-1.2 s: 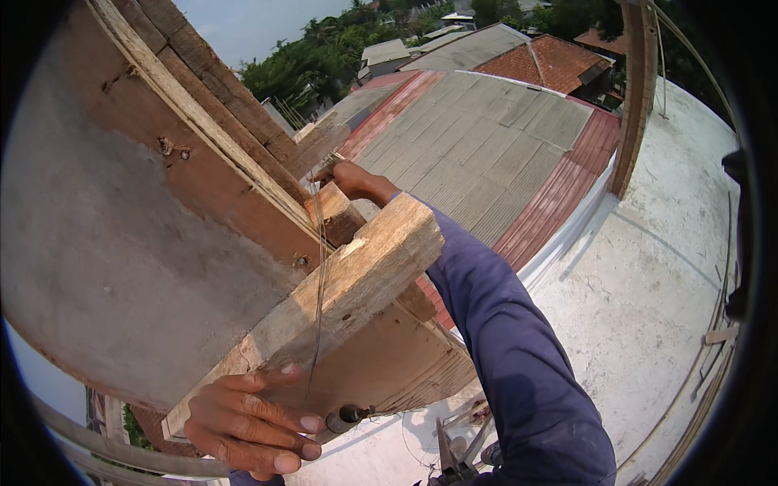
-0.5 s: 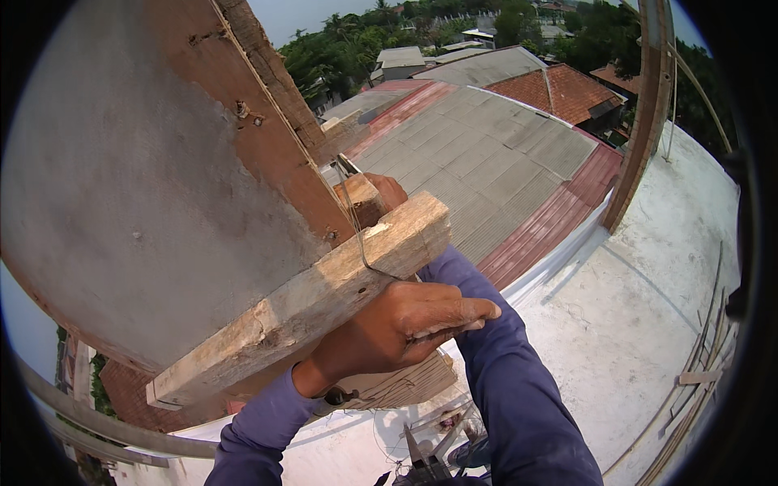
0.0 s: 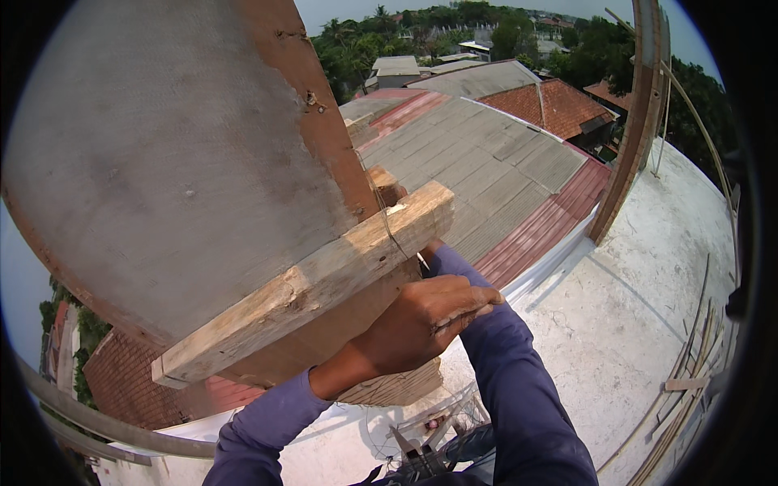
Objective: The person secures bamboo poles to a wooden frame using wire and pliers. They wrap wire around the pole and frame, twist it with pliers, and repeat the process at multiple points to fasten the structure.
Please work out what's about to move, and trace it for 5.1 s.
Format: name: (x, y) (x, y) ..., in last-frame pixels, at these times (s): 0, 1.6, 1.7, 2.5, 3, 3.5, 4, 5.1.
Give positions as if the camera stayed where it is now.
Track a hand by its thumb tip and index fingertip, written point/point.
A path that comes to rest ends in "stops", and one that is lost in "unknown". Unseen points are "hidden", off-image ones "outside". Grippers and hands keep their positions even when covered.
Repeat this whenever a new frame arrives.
thin metal tie wire: (393, 238) (490, 224) (490, 227) (418, 245) (421, 236) (420, 237) (419, 243) (418, 243)
left hand: (473, 320)/(498, 297) (475, 231)/(493, 215) (470, 236)/(491, 220) (400, 198)/(408, 190) (405, 204)/(423, 198) (410, 222)/(433, 216) (406, 217)/(419, 211) (408, 244)/(431, 210)
right hand: (382, 202)/(375, 193) (404, 221)/(405, 212) (407, 222)/(407, 213) (438, 249)/(427, 251) (428, 241)/(417, 242) (428, 245)/(416, 243) (426, 250)/(419, 248) (426, 253)/(418, 238)

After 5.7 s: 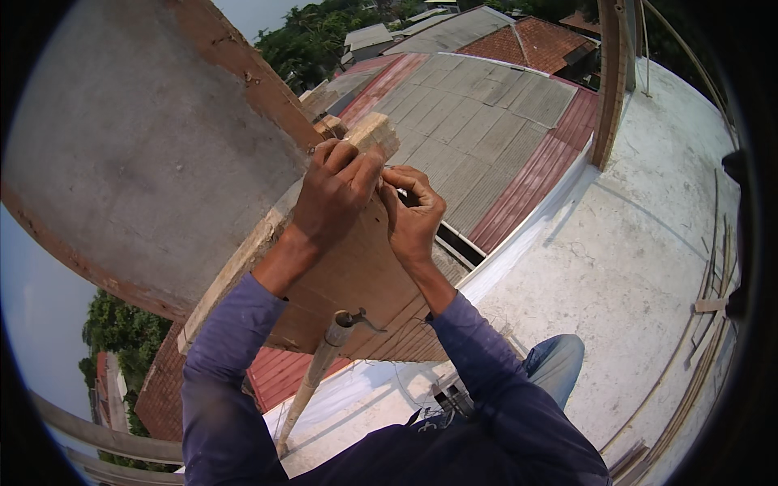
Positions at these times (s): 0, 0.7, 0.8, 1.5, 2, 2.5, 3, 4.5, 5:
thin metal tie wire: (384, 170) (381, 160) (381, 158) (383, 147) (388, 153) (391, 155) (379, 167) (368, 141) (380, 163)
left hand: (372, 178)/(378, 155) (365, 166)/(369, 146) (361, 156)/(368, 141) (363, 161)/(367, 143) (363, 165)/(367, 147) (363, 170)/(372, 148) (354, 165)/(362, 152) (361, 123)/(364, 110) (363, 173)/(373, 157)
right hand: (378, 183)/(383, 175) (378, 181)/(383, 169) (378, 180)/(382, 168) (385, 121)/(368, 135) (397, 124)/(384, 135) (356, 138)/(347, 147) (380, 152)/(379, 161) (367, 161)/(373, 163) (384, 168)/(382, 170)

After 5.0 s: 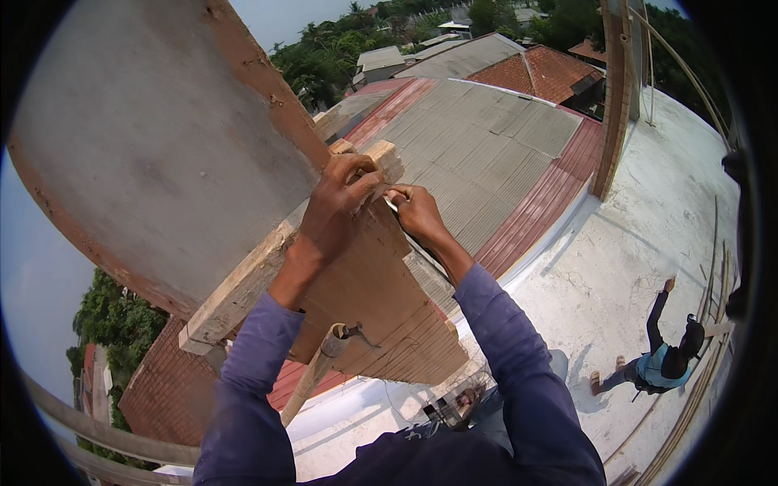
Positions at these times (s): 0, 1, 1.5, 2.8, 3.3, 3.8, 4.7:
thin metal tie wire: (385, 186) (381, 209) (380, 208) (384, 179) (378, 185) (379, 187) (388, 181)
steel pincer pliers: (355, 332) (355, 332) (355, 332) (355, 332) (363, 334) (420, 295) (400, 219)
left hand: (369, 194)/(380, 180) (367, 193)/(375, 181) (371, 200)/(374, 190) (367, 169)/(363, 157) (368, 171)/(362, 161) (365, 175)/(363, 163) (378, 173)/(372, 167)
right hand: (388, 191)/(387, 192) (383, 199)/(376, 204) (385, 228)/(381, 205) (400, 179)/(394, 186) (366, 350)/(365, 331) (377, 304)/(414, 271) (431, 231)/(426, 198)

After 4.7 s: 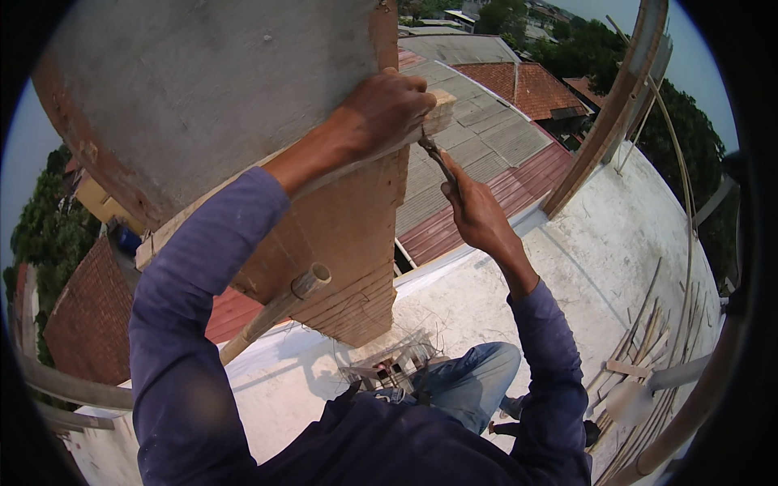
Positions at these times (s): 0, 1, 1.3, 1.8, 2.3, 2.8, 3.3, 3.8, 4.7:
steel pincer pliers: (442, 166) (448, 178) (448, 197) (450, 188) (446, 191) (440, 189) (447, 189) (446, 196) (409, 198)
left hand: (423, 117)/(420, 109) (423, 114)/(424, 106) (424, 115)/(422, 105) (424, 116)/(428, 102) (423, 124)/(426, 123) (426, 128)/(430, 127) (427, 127)/(428, 123) (428, 109)/(430, 94) (416, 107)/(422, 93)
right hand: (444, 188)/(446, 157) (450, 203)/(469, 189) (455, 192)/(442, 211) (460, 220)/(474, 189) (453, 205)/(448, 213) (456, 203)/(453, 189) (460, 191)/(461, 213) (449, 214)/(450, 211) (390, 194)/(365, 215)

